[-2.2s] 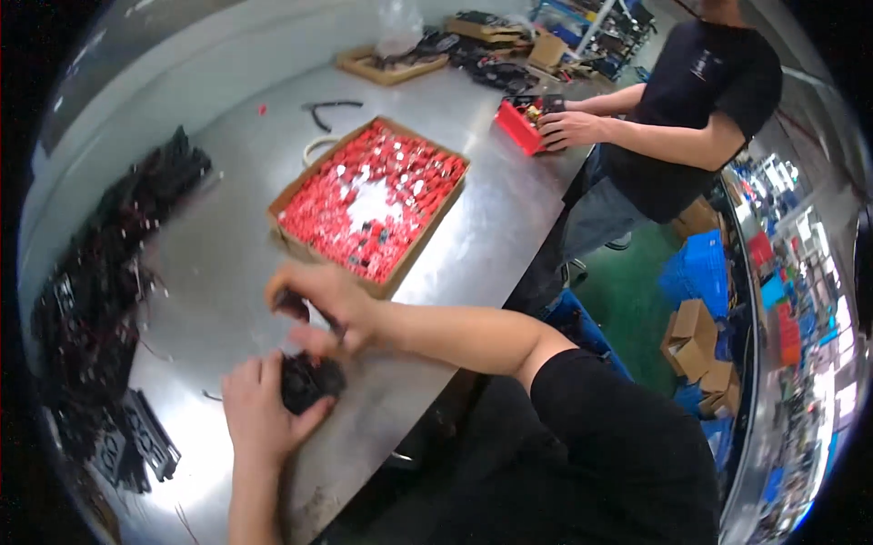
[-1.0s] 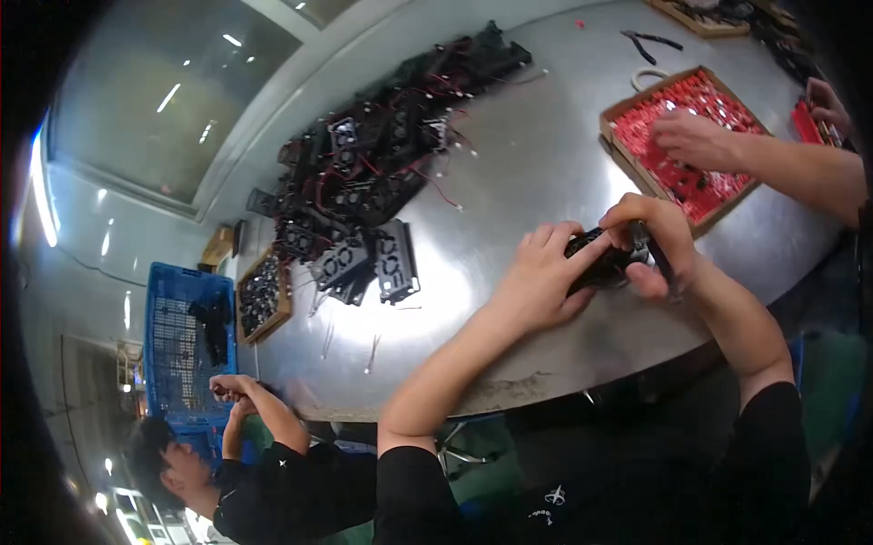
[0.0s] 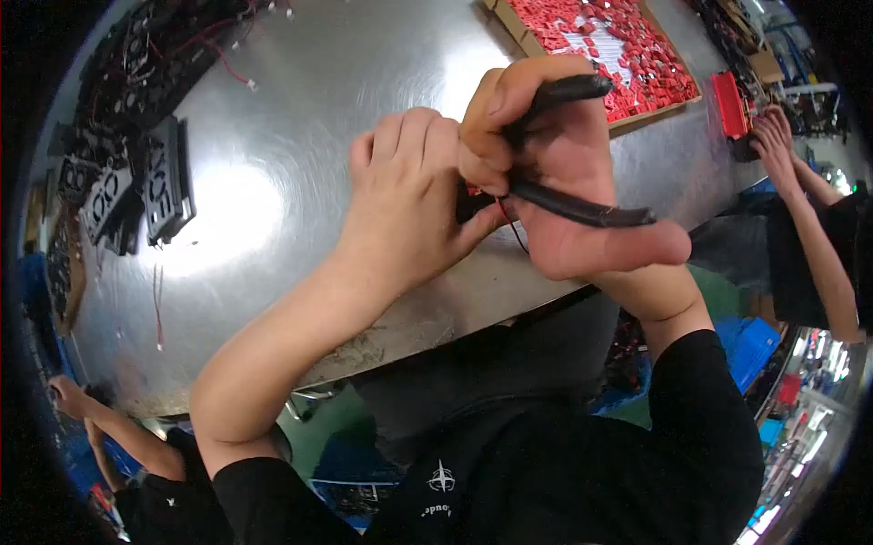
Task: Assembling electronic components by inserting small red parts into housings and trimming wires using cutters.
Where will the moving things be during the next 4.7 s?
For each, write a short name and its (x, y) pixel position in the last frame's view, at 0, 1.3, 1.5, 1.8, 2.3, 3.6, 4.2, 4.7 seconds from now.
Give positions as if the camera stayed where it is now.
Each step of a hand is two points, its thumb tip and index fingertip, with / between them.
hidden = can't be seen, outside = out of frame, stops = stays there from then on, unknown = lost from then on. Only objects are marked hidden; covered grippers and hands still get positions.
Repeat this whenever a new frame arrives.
black dual-fan housing with red switch: (477, 199) (491, 169) (493, 169) (496, 164) (494, 166) (498, 179) (523, 196) (530, 204)
black-handled wire cutters: (548, 153) (539, 147) (539, 149) (542, 155) (546, 146) (542, 103) (533, 123) (515, 145)
left hand: (487, 210)/(463, 145) (499, 203)/(464, 149) (503, 202)/(459, 146) (502, 200)/(460, 143) (501, 197)/(456, 139) (493, 200)/(443, 153) (497, 209)/(454, 155) (498, 215)/(457, 157)
right hand: (717, 211)/(472, 79) (751, 237)/(516, 71) (750, 242)/(518, 57) (756, 267)/(524, 66) (756, 244)/(531, 62) (718, 89)/(524, 117) (655, 52)/(520, 159) (581, 76)/(531, 202)

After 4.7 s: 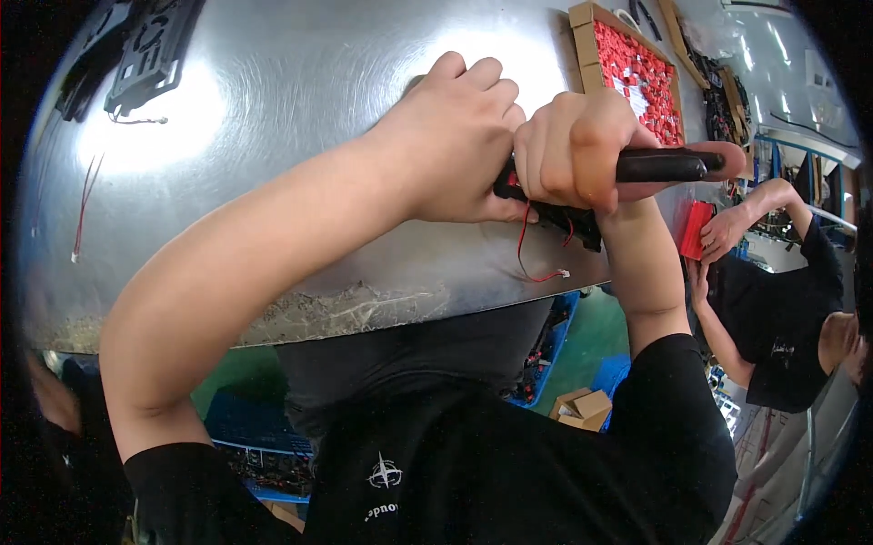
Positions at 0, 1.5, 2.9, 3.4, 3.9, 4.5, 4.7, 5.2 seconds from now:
black dual-fan housing with red switch: (543, 204) (513, 136) (511, 139) (521, 132) (518, 136) (487, 131) (495, 120) (525, 294)
black-handled wire cutters: (634, 165) (614, 146) (610, 174) (622, 182) (618, 168) (611, 145) (605, 141) (578, 302)
left hand: (509, 203)/(489, 134) (508, 167)/(489, 99) (505, 170)/(473, 105) (505, 164)/(482, 94) (508, 168)/(488, 96) (493, 154)/(469, 92) (491, 152)/(466, 92) (486, 314)/(496, 227)
right hand: (719, 159)/(611, 211) (723, 273)/(610, 98) (701, 320)/(617, 135) (703, 350)/(660, 141) (713, 313)/(634, 117) (698, 271)/(584, 95) (682, 247)/(582, 96) (589, 313)/(591, 282)

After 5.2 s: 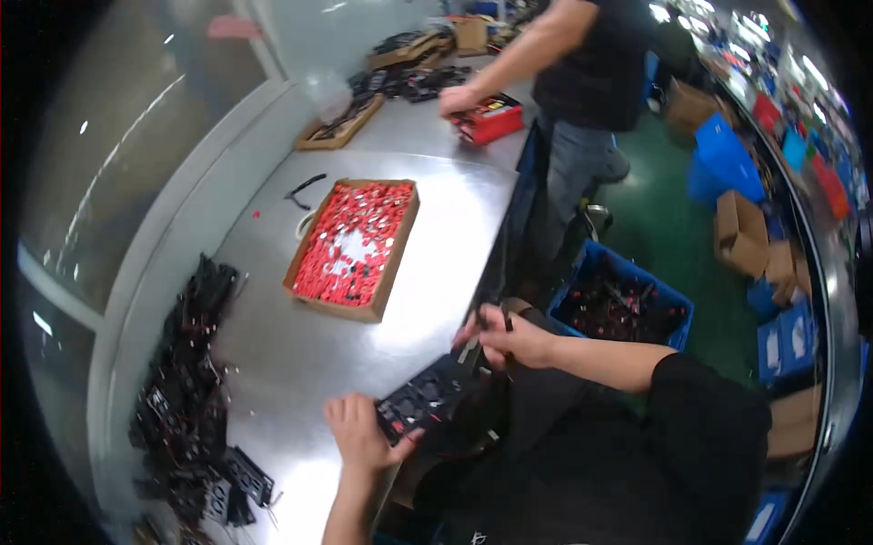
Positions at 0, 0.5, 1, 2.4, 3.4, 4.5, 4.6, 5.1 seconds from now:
black dual-fan housing with red switch: (426, 398) (555, 334) hidden hidden hidden hidden hidden hidden
black-handled wire cutters: (486, 334) (420, 424) (360, 495) (314, 400) (322, 406) stops
black dual-fan housing with wires: hidden hidden hidden (211, 497) (299, 381) (311, 388) (312, 386) (264, 372)
left hand: (422, 427)/(375, 405) (466, 436)/(447, 393) (366, 484)/(344, 485) (227, 485)/(200, 501) (265, 390)/(265, 375) (276, 393)/(277, 389) (280, 390)/(279, 391) (290, 386)/(249, 379)
right hand: (478, 341)/(466, 324) (585, 323)/(582, 325) (561, 333)/(559, 302) (338, 404)/(292, 388) (320, 404)/(282, 363) (305, 391)/(281, 376) (297, 382)/(285, 386) (284, 349)/(265, 356)

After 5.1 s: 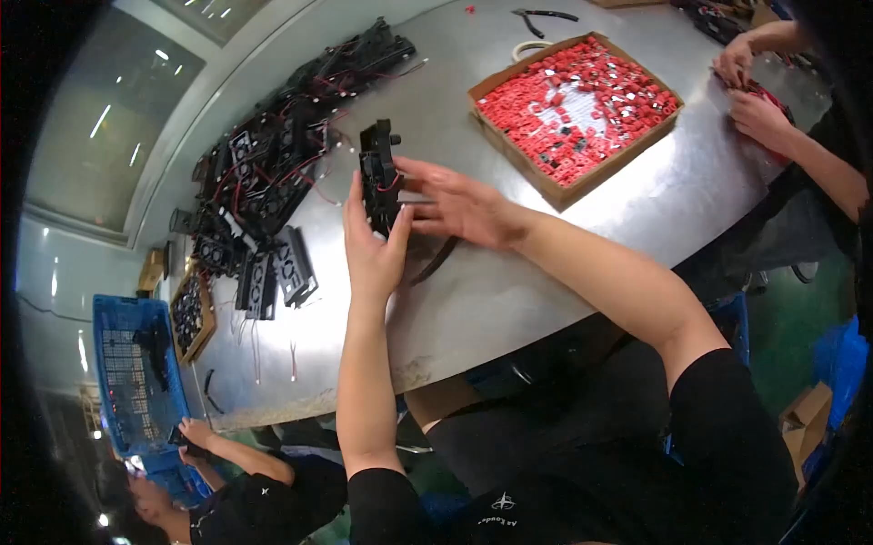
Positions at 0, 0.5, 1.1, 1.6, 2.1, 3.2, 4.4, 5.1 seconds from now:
black dual-fan housing with wires: (381, 177) (344, 186) (406, 184) (380, 219) (413, 232) (421, 255) (482, 272) (491, 265)
small red switch part: hidden hidden hidden (569, 99) (425, 163) (421, 214) hidden hidden
left hand: (401, 211)/(356, 175) (329, 209)/(347, 169) (433, 229)/(355, 176) (314, 213)/(386, 176) (358, 206)/(422, 181) (372, 229)/(425, 201) (528, 299)/(483, 255) (503, 275)/(486, 237)
right hand: (427, 171)/(393, 161) (417, 225)/(403, 184) (426, 183)/(438, 199) (564, 106)/(560, 88) (434, 165)/(426, 135) (424, 225)/(422, 208) (527, 182)/(516, 168) (515, 240)/(495, 200)

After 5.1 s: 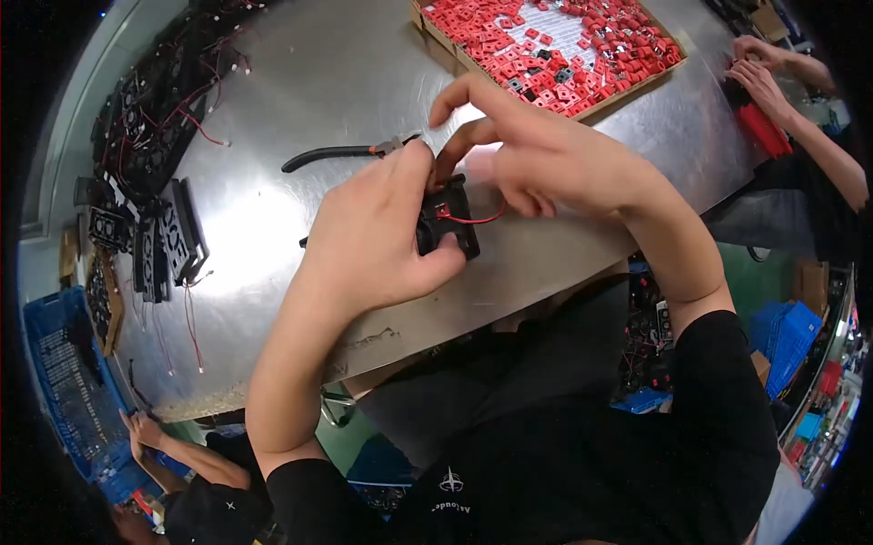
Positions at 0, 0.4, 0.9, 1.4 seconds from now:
black dual-fan housing with wires: (430, 225) (434, 221) (441, 211) (428, 212)
left hand: (445, 237)/(423, 182) (443, 234)/(425, 178) (447, 219)/(417, 182) (452, 251)/(422, 183)
right hand: (471, 195)/(441, 130) (456, 263)/(391, 138) (470, 248)/(473, 166) (479, 185)/(478, 115)

